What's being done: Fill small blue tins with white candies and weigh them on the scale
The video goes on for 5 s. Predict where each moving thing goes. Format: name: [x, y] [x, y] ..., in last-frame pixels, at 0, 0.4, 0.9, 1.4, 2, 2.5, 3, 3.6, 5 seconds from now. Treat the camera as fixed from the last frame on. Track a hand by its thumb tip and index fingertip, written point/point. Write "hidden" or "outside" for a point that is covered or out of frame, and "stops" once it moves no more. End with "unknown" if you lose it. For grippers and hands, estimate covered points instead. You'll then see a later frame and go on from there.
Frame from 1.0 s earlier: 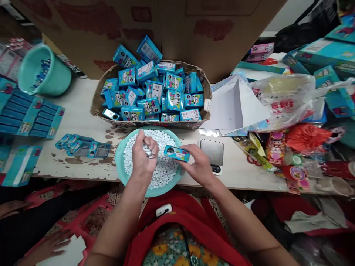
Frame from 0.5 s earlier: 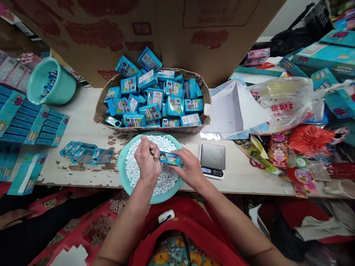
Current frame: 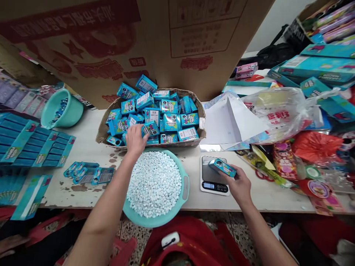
small blue candy tin: [150, 129] [153, 118] [178, 189] [179, 202] [155, 192] [153, 188] [150, 186] [148, 184] [159, 185]
left hand: [148, 136]/[145, 128] [154, 132]/[153, 122] [162, 178]/[160, 171] [162, 175]/[159, 173] [132, 168]/[138, 174] [134, 166]/[137, 176] [131, 164]/[135, 175] [128, 166]/[132, 166] [141, 163]/[140, 170]
right hand: [221, 172]/[227, 166] [228, 174]/[245, 165] [181, 202]/[184, 183] [176, 206]/[183, 193] [149, 199]/[153, 186] [147, 196]/[151, 184] [146, 192]/[150, 179] [145, 188]/[148, 178] [158, 190]/[161, 181]

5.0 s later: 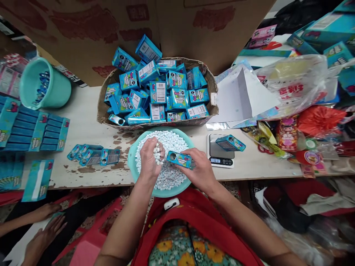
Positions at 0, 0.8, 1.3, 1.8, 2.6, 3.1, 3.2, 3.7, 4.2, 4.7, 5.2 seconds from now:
small blue candy tin: [230, 143] [230, 143] [230, 143] [230, 143] [230, 143] [231, 139] [218, 128] [207, 160] [191, 162] [182, 159] [206, 160]
small blue candy tin: [179, 159] [173, 159] [170, 157] [172, 156] [229, 181] [246, 164] [239, 150] [232, 144] stops
left hand: [158, 139]/[157, 146] [154, 137]/[161, 146] [152, 137]/[159, 146] [158, 139]/[168, 149] [174, 151]/[172, 150] [235, 141]/[237, 133] [227, 134]/[222, 125] [199, 150]/[199, 145] [170, 144]/[174, 147] [173, 146]/[173, 146] [169, 145]/[168, 144]
right hand: [177, 165]/[180, 156] [170, 163]/[172, 155] [169, 161]/[169, 153] [174, 161]/[176, 152] [239, 186]/[244, 177] [255, 166]/[259, 162] [247, 152]/[252, 148] [214, 164]/[216, 153] [193, 169]/[197, 158] [190, 167]/[193, 154] [215, 171]/[216, 159]

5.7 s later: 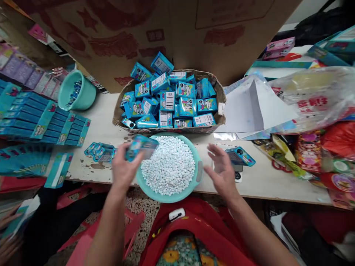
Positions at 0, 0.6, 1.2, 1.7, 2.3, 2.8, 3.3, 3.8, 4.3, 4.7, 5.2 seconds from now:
small blue candy tin: [141, 149] [129, 144] stops
small blue candy tin: [241, 157] [237, 155] [229, 155] [182, 170] [176, 168] [178, 165] [210, 159] [236, 156] stops
left hand: [144, 153]/[135, 145] [138, 147]/[135, 144] [170, 153]/[167, 157] [149, 150]/[154, 154] [151, 147]/[158, 161] [160, 144]/[164, 158] [171, 152]/[169, 153] [168, 152]/[166, 151] [171, 151]/[169, 151] [173, 150]/[171, 149] [178, 156]/[176, 153]
right hand: [205, 165]/[213, 147] [249, 162]/[262, 158] [227, 160]/[236, 152] [177, 179]/[181, 168] [171, 176]/[175, 166] [178, 171]/[181, 162] [213, 165]/[217, 156] [249, 165]/[258, 156] [273, 175]/[267, 170] [269, 175]/[259, 169] [241, 164]/[249, 157]

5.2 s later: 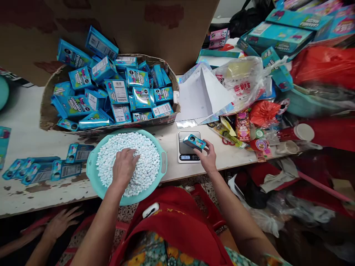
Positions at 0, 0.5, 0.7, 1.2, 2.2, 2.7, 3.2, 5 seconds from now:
small blue candy tin: [195, 143] [183, 143] [168, 151] [137, 161] [73, 172] [73, 172] [73, 172] hidden
small digital scale: [190, 147] [190, 147] [190, 147] [190, 147] [190, 147] [190, 147] [190, 147] [200, 145]
left hand: [137, 154]/[135, 151] [128, 161]/[132, 159] [124, 160]/[123, 158] [117, 167]/[121, 164] unknown
right hand: [197, 149]/[203, 141] [182, 150]/[187, 144] [167, 157]/[170, 149] [137, 169]/[138, 159] [173, 146]/[180, 135] [190, 167]/[190, 162] [190, 166]/[190, 162] [205, 159]/[203, 161]

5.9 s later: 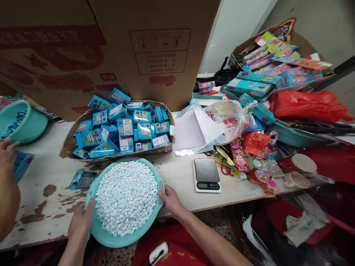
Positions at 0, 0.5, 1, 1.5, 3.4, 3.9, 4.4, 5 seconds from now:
teal basket of white candies: [125, 200] [165, 193] [167, 191] [170, 194] stops
white-backed shiny sheet of labels: [192, 128] [192, 128] [192, 128] [191, 128] [189, 19] [121, 113] [117, 139] [74, 115]
holographic foil sheet: hidden hidden hidden hidden [236, 11] [147, 150] [156, 115] [142, 127]
right hand: [159, 190]/[160, 192] [197, 171]/[199, 177] [212, 129]/[222, 122] [210, 133]/[211, 128] [249, 32]/[230, 37] [162, 130]/[164, 129] [168, 126]/[173, 125] [95, 131]/[110, 113]

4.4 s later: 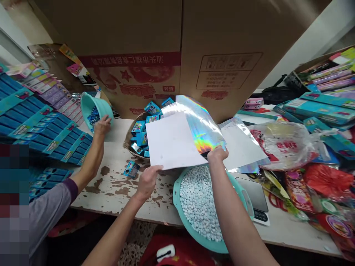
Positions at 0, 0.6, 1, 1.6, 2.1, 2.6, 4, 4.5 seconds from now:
white-backed shiny sheet of labels: [172, 140] [148, 116] [131, 122] [156, 214] outside outside outside [80, 262]
holographic foil sheet: [201, 123] [193, 133] stops
left hand: [156, 170]/[162, 167] [115, 118]/[112, 111] [65, 113]/[75, 104] [88, 264]/[84, 238] outside outside outside [59, 258]/[61, 264]
right hand: [220, 137]/[223, 137] [168, 131]/[179, 118] [152, 108]/[160, 110] [200, 218]/[202, 192] outside/[165, 257] [132, 262]/[141, 231] outside [100, 258]/[103, 252]

